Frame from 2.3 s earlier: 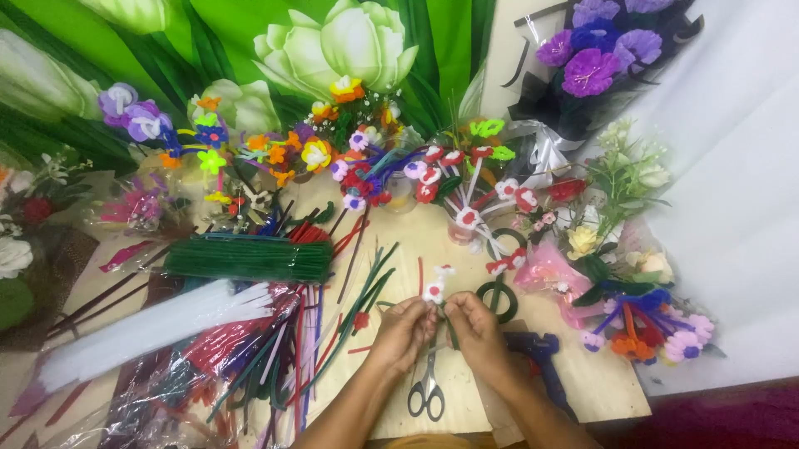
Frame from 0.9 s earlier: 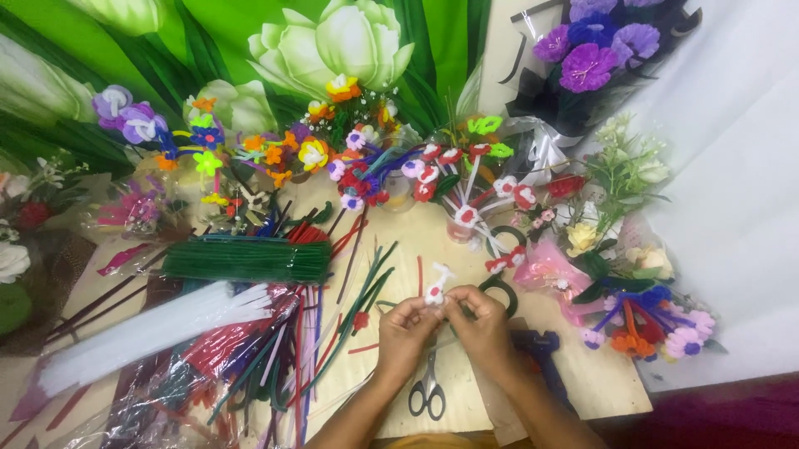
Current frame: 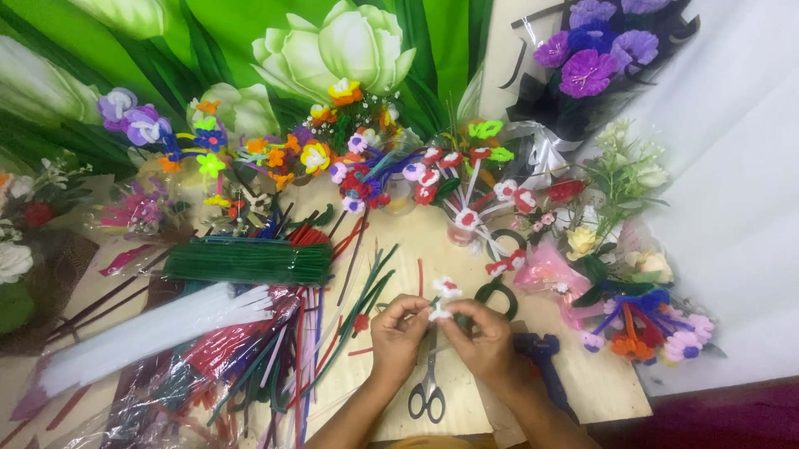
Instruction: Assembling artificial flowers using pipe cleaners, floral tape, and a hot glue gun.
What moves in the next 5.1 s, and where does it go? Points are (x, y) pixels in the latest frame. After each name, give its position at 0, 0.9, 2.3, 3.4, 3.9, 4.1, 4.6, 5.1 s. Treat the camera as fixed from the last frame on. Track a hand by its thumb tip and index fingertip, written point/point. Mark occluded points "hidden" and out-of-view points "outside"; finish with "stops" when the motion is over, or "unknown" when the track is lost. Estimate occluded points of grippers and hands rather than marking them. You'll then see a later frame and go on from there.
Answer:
white pipe-cleaner flower with red center and stem: (446, 288) (428, 281) (407, 269) (376, 265) (389, 269) (387, 267) (420, 290) (418, 280)
green pipe-cleaner leaf: hidden hidden hidden (425, 326) (430, 335) (449, 296) (444, 274) (431, 290)
bent red pipe cleaner: (362, 350) (362, 350) (362, 350) (362, 350) (382, 353) (411, 288) (437, 282) (455, 278)
left hand: (430, 311)/(431, 305) (421, 306)/(421, 304) (393, 292)/(401, 302) (367, 292)/(374, 297) (377, 296)/(384, 299) (378, 295)/(385, 297) (403, 311)/(409, 313) (407, 310)/(413, 301)
right hand: (441, 323)/(443, 312) (441, 305)/(435, 297) (431, 322)/(424, 332) (441, 326)/(421, 314) (431, 349)/(423, 343) (453, 304)/(444, 300) (448, 281)/(445, 280) (430, 300)/(426, 302)

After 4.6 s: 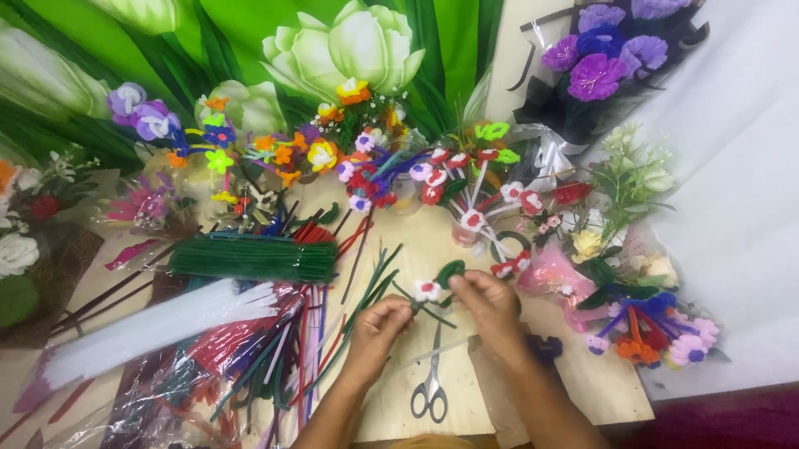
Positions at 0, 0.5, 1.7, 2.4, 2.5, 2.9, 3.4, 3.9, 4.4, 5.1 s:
white pipe-cleaner flower with red center and stem: (426, 289) (424, 279) (407, 277) (418, 279) (428, 283) (439, 277) (447, 285) (443, 288) (450, 293) (437, 293)
green pipe-cleaner leaf: (449, 274) (437, 290) (433, 294) (439, 293) (441, 292) (443, 306) (444, 307) (443, 314) (425, 307) (425, 290)
bent red pipe cleaner: (444, 281) (460, 278) stops
left hand: (408, 310)/(415, 312) (412, 309)/(418, 300) (414, 313)/(414, 301) (423, 315)/(421, 307) (427, 317)/(426, 308) (432, 315)/(430, 305) (425, 319)/(436, 317) (434, 320)/(437, 316) (442, 327)/(442, 313) (438, 325)/(444, 327)
right hand: (454, 281)/(450, 280) (435, 299)/(432, 302) (430, 316)/(425, 321) (429, 313)/(423, 308) (431, 310)/(431, 315) (432, 314)/(429, 306) (436, 317)/(431, 311) (438, 323)/(431, 307) (444, 316)/(442, 316) (442, 317)/(441, 314)

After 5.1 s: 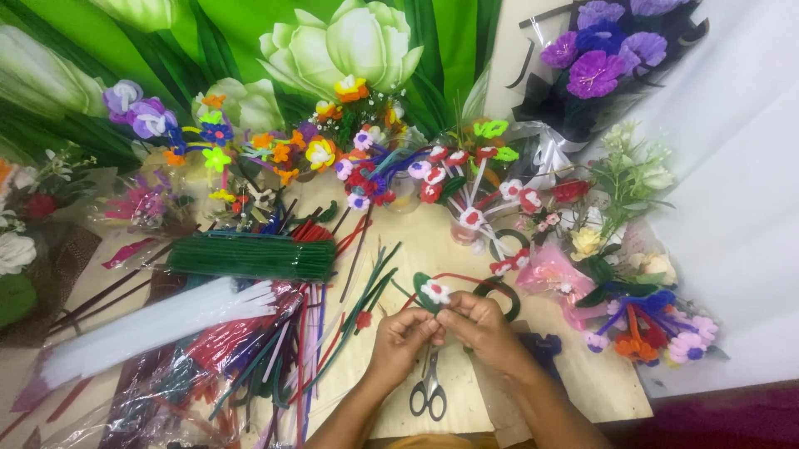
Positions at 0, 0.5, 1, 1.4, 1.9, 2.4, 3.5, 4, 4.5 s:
white pipe-cleaner flower with red center and stem: (436, 291) (420, 286) (422, 273) (432, 271) (425, 275) (428, 272) (419, 280) (404, 295) (427, 269)
green pipe-cleaner leaf: (423, 288) (438, 282) (442, 288) (435, 294) (409, 287) (410, 281) (402, 285) (400, 281) (422, 267)
left hand: (436, 323)/(443, 325) (429, 316)/(433, 309) (431, 314)/(433, 304) (434, 316)/(437, 309) (429, 314)/(432, 312) (432, 316)/(431, 308) (411, 296)/(419, 296) (392, 278)/(406, 274) (431, 311)/(434, 305)
right hand: (441, 315)/(439, 312) (432, 311)/(428, 314) (430, 307)/(426, 307) (427, 303)/(428, 304) (430, 302)/(428, 306) (433, 299)/(427, 304) (430, 305)/(425, 301) (422, 317)/(419, 315) (429, 300)/(428, 299)

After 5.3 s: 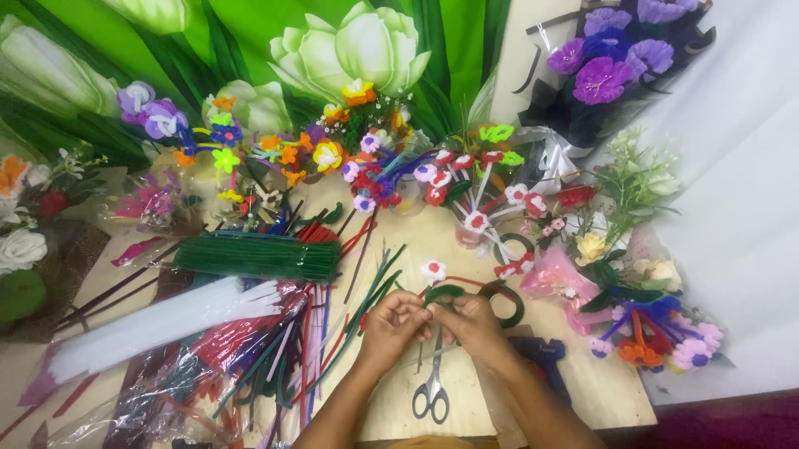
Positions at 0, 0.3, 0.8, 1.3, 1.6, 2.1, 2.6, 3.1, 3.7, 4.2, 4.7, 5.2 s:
white pipe-cleaner flower with red center and stem: (433, 271) (429, 272) (440, 290) (431, 286) (429, 283) (421, 274) (411, 262) (421, 262) (438, 270) (425, 263) (427, 260) (433, 261)
green pipe-cleaner leaf: (444, 293) (442, 290) (441, 309) (443, 303) (445, 302) (444, 295) (435, 281) (441, 282) (448, 300) (411, 280) (414, 275) (445, 275)
left hand: (429, 314)/(425, 308) (425, 310)/(426, 303) (421, 314)/(427, 304) (421, 313)/(425, 302) (422, 314)/(428, 303) (425, 313)/(429, 305) (418, 308)/(419, 299) (423, 309)/(423, 301) (432, 314)/(422, 305) (432, 313)/(436, 312) (440, 319)/(436, 315) (435, 318)/(440, 320)
right hand: (429, 307)/(430, 319) (439, 315)/(428, 307) (453, 304)/(445, 298) (448, 310)/(444, 310) (451, 305)/(443, 310) (476, 283)/(436, 298) (427, 308)/(420, 314) (438, 304)/(434, 313) (430, 305)/(434, 312) (434, 298)/(431, 304) (434, 298)/(433, 305) (435, 304)/(434, 309)

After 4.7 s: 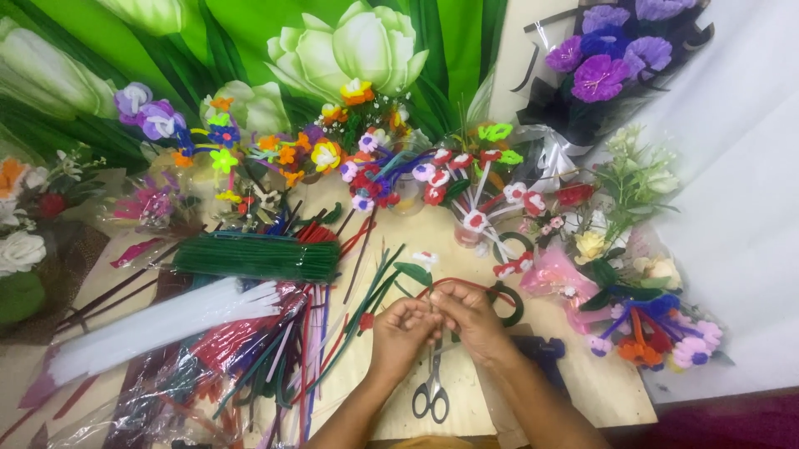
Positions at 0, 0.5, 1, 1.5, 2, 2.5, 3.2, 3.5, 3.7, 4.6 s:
white pipe-cleaner flower with red center and stem: (426, 258) (432, 259) (430, 261) (420, 256) (423, 252) (406, 272) (389, 297) (388, 307) (387, 308) (409, 276)
green pipe-cleaner leaf: (413, 273) (444, 273) (414, 278) (406, 273) (441, 267) (427, 279) (411, 294) (408, 304) (409, 303) (428, 280)
left hand: (439, 317)/(435, 313) (434, 316)/(439, 318) (437, 315)/(440, 315) (430, 309)/(440, 317) (431, 312)/(436, 315) (414, 300)/(415, 284) (394, 287)/(405, 268) (408, 285)/(410, 279) (409, 283)/(411, 294) (415, 318)/(420, 303)
right hand: (433, 296)/(432, 303) (434, 302)/(433, 307) (429, 298)/(430, 309) (430, 296)/(424, 302) (426, 297)/(421, 303) (418, 310)/(417, 320) (413, 327)/(415, 339) (412, 335)/(413, 345) (413, 335)/(412, 344) (421, 313)/(417, 322)

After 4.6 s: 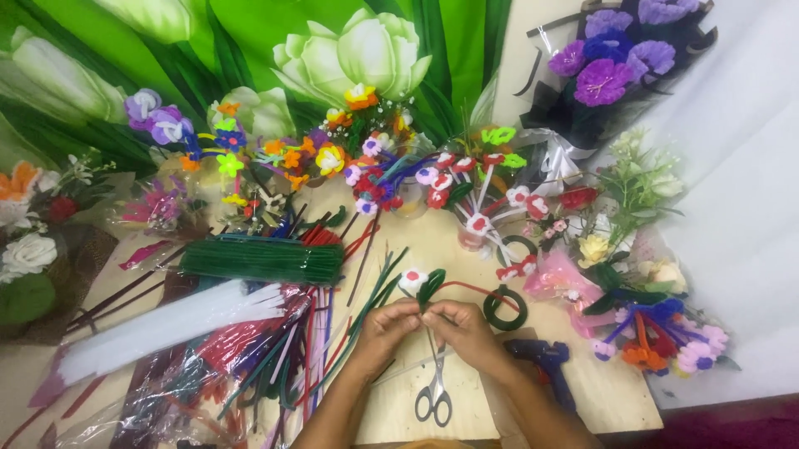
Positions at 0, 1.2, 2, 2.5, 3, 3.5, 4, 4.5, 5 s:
white pipe-cleaner flower with red center and stem: (413, 281) (336, 271) (410, 287) (375, 289) (394, 294) (392, 294) (398, 296) (408, 301) (394, 292)
green pipe-cleaner leaf: (432, 284) (369, 308) (410, 301) (378, 304) (401, 307) (401, 305) (415, 302) (404, 325) (386, 306)
left hand: (419, 322)/(424, 307) (353, 307)/(353, 300) (408, 319)/(413, 323) (383, 322)/(384, 318) (400, 330)/(404, 329) (399, 329)/(403, 328) (406, 329)/(413, 329) (409, 324)/(417, 320) (415, 315)/(414, 314)
right hand: (425, 317)/(421, 326) (468, 311)/(458, 291) (409, 370)/(407, 372) (410, 314)/(402, 309) (401, 334)/(399, 330) (408, 334)/(405, 327) (411, 332)/(410, 334) (414, 331)/(409, 335) (415, 324)/(409, 327)

